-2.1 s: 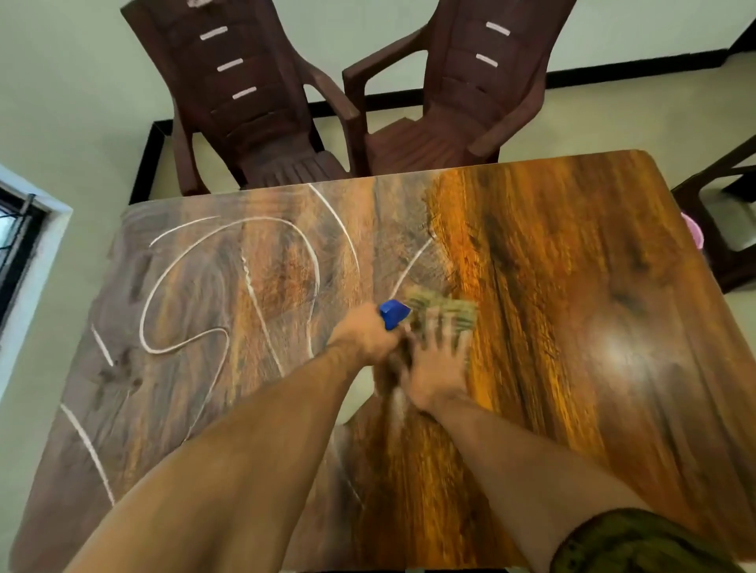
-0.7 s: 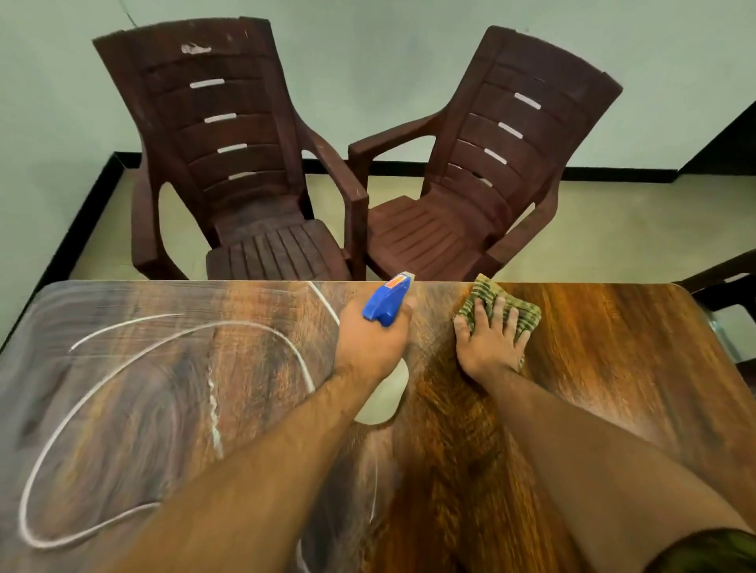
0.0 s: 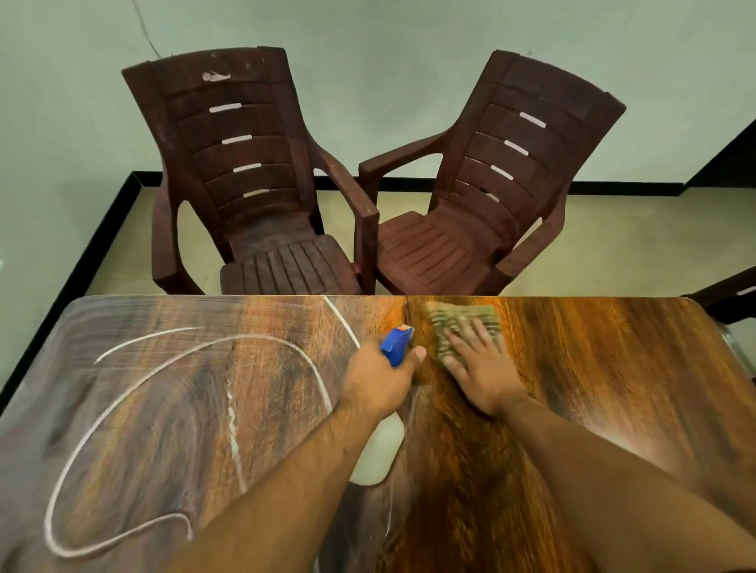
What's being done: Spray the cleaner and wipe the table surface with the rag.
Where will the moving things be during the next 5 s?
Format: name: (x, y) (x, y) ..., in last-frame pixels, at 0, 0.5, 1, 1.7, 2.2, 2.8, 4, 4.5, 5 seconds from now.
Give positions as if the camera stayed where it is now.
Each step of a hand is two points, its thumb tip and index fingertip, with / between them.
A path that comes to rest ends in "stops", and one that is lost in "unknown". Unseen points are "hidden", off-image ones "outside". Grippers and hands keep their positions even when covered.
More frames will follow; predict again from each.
white spray bottle with blue nozzle: (384, 408) (389, 444) outside outside outside outside outside (304, 533) (294, 494)
green checked rag: (464, 328) (487, 426) outside outside outside outside (374, 544) (428, 463) (350, 414)
left hand: (419, 346)/(399, 363) (417, 368)/(401, 391) outside outside outside outside outside (354, 458)/(333, 481) (337, 428)/(325, 441)
right hand: (447, 355)/(447, 327) (455, 452)/(467, 414) outside/(487, 570) outside outside outside outside/(343, 537) (378, 480)/(417, 452) (305, 495)/(305, 448)

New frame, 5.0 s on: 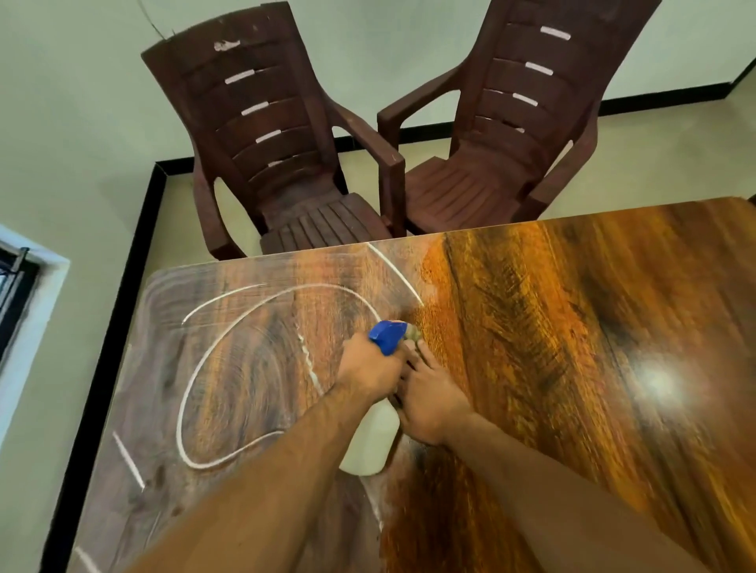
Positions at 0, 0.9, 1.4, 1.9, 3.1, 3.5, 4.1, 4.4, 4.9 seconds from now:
white spray bottle with blue nozzle: (377, 401) (346, 357) (333, 416) outside outside outside outside outside outside
green checked rag: (411, 338) (390, 252) (344, 324) (381, 484) outside outside outside outside outside
left hand: (405, 345)/(395, 358) (374, 298)/(363, 308) (366, 356)/(355, 364) (340, 522)/(329, 533) outside outside outside outside outside
right hand: (383, 405)/(376, 371) (368, 280)/(372, 248) (343, 376)/(332, 332) (371, 537)/(374, 476) outside outside outside outside outside

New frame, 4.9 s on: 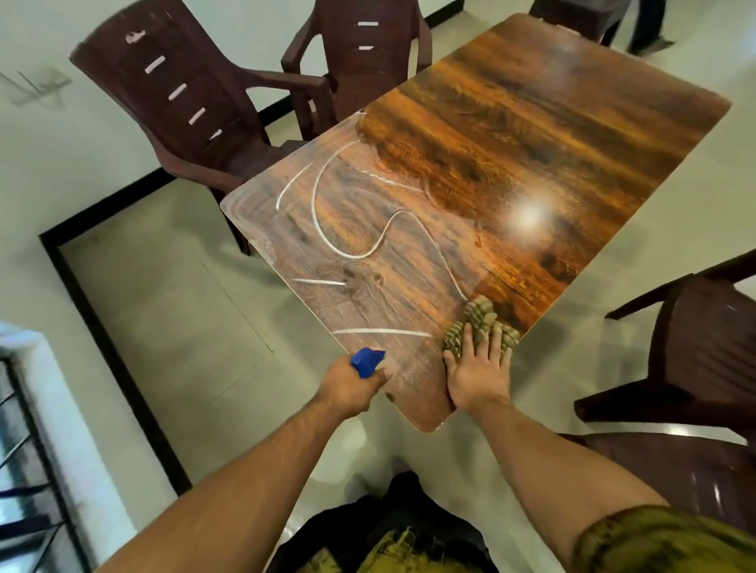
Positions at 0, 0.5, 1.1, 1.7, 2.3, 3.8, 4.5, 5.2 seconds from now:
white spray bottle with blue nozzle: (356, 410) (335, 402) (271, 349) (351, 267) (392, 243) (346, 226) (260, 262) (221, 264)
green checked rag: (480, 330) (466, 339) (436, 345) (458, 292) (493, 270) (385, 248) (387, 323) (347, 283)
left hand: (385, 369)/(369, 375) (377, 364)/(369, 365) (315, 330)/(308, 331) (384, 250)/(372, 250) (432, 229)/(427, 224) (386, 214)/(378, 213) (299, 258)/(292, 254) (255, 257)/(256, 265)
right hand: (447, 349)/(470, 326) (436, 355)/(462, 336) (400, 345)/(433, 341) (429, 298)/(453, 290) (467, 273)/(490, 266) (368, 265)/(372, 244) (355, 318)/(388, 322) (319, 279)/(350, 282)

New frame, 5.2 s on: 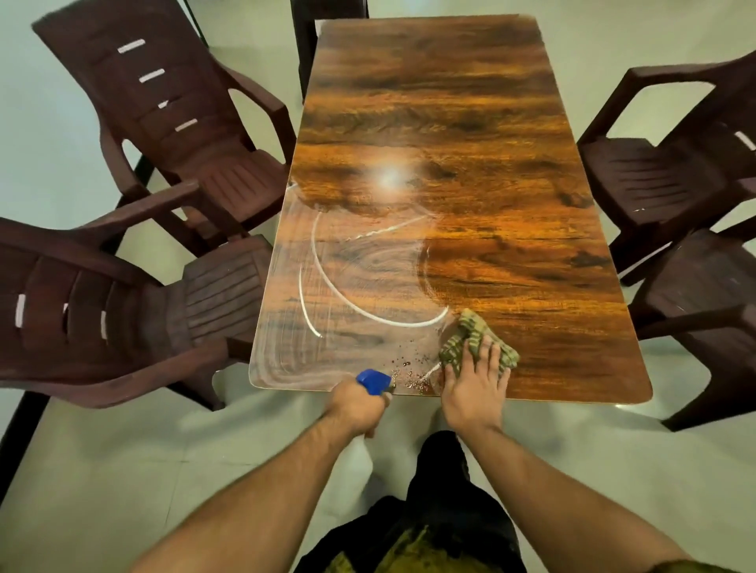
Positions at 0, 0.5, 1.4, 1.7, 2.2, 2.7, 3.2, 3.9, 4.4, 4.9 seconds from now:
white spray bottle with blue nozzle: (358, 439) (328, 411) (354, 281) (350, 276) (323, 253) (302, 244) (262, 252) (234, 279) (242, 321) (267, 365)
green checked rag: (476, 343) (462, 347) (459, 282) (452, 242) (432, 218) (363, 217) (289, 190) (353, 211) (386, 254) (462, 307)
left hand: (384, 399)/(390, 405) (354, 362)/(348, 369) (383, 244)/(374, 248) (382, 241)/(374, 251) (354, 216)/(343, 226) (327, 208)/(324, 213) (285, 210)/(279, 230) (264, 244)/(257, 259) (280, 290)/(268, 304) (307, 333)/(292, 337)
right hand: (450, 362)/(470, 339) (443, 374)/(459, 347) (427, 295)/(457, 282) (423, 250)/(450, 240) (418, 233)/(429, 212) (358, 233)/(362, 214) (282, 207)/(283, 193) (327, 221)/(350, 208) (362, 265)/(388, 251) (430, 308)/(460, 301)

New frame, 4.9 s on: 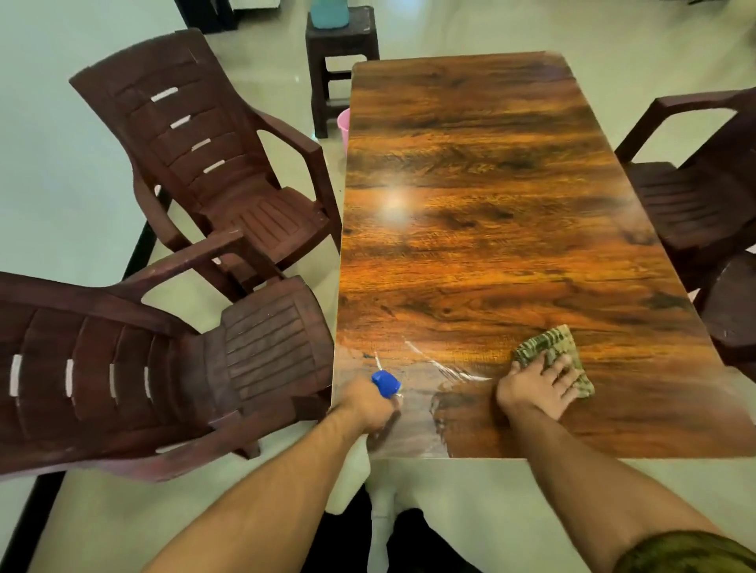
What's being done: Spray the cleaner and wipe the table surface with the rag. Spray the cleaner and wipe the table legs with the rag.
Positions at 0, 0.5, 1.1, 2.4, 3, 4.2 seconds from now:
white spray bottle with blue nozzle: (363, 439) (383, 483) (337, 484) (293, 524) (347, 561) (482, 438)
green checked rag: (553, 362) (531, 389) (426, 342) (356, 416) (554, 496) (515, 421)
left hand: (400, 400)/(385, 406) (408, 446)/(402, 448) (367, 429)/(359, 448) (331, 460)/(326, 465) (392, 512)/(379, 521) (493, 431)/(490, 430)
right hand: (519, 364)/(547, 354) (508, 413)/(523, 384) (400, 364)/(415, 336) (340, 470)/(341, 431) (564, 559)/(554, 493) (526, 438)/(512, 422)

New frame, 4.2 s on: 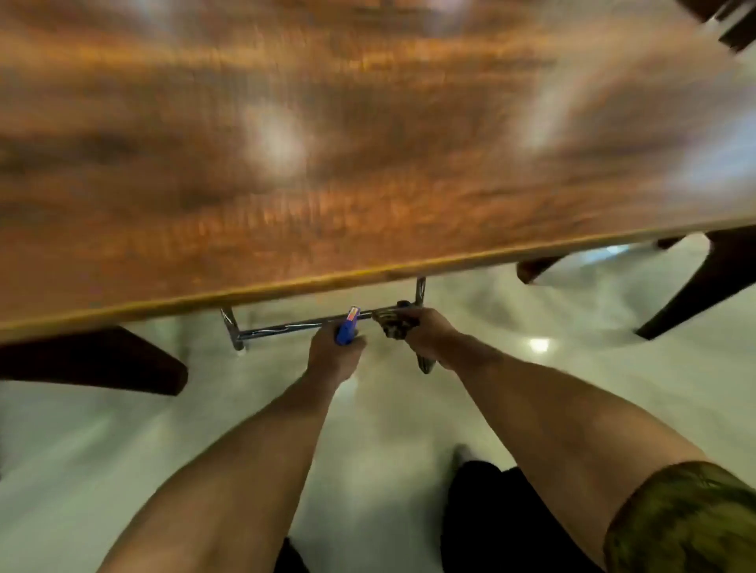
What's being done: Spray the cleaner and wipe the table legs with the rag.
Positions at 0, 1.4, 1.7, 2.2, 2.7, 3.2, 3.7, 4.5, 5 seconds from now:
white spray bottle with blue nozzle: (345, 358) (384, 360) (381, 361) (369, 360) (356, 364) (341, 368) (324, 365) (289, 382) (260, 384)
green checked rag: (396, 320) (413, 300) (407, 300) (395, 309) (396, 314) (382, 315) (381, 313) (312, 330) (274, 337)
left hand: (363, 344)/(356, 342) (393, 325)/(387, 333) (391, 324)/(386, 329) (378, 328)/(376, 335) (367, 330)/(365, 337) (351, 335)/(348, 337) (334, 328)/(330, 337) (291, 343)/(289, 350) (263, 341)/(260, 351)
right hand: (414, 342)/(393, 324) (419, 307)/(415, 288) (415, 313)/(411, 289) (394, 324)/(390, 296) (397, 335)/(397, 302) (380, 341)/(383, 307) (373, 331)/(377, 299) (332, 342)/(307, 317) (290, 350)/(263, 328)

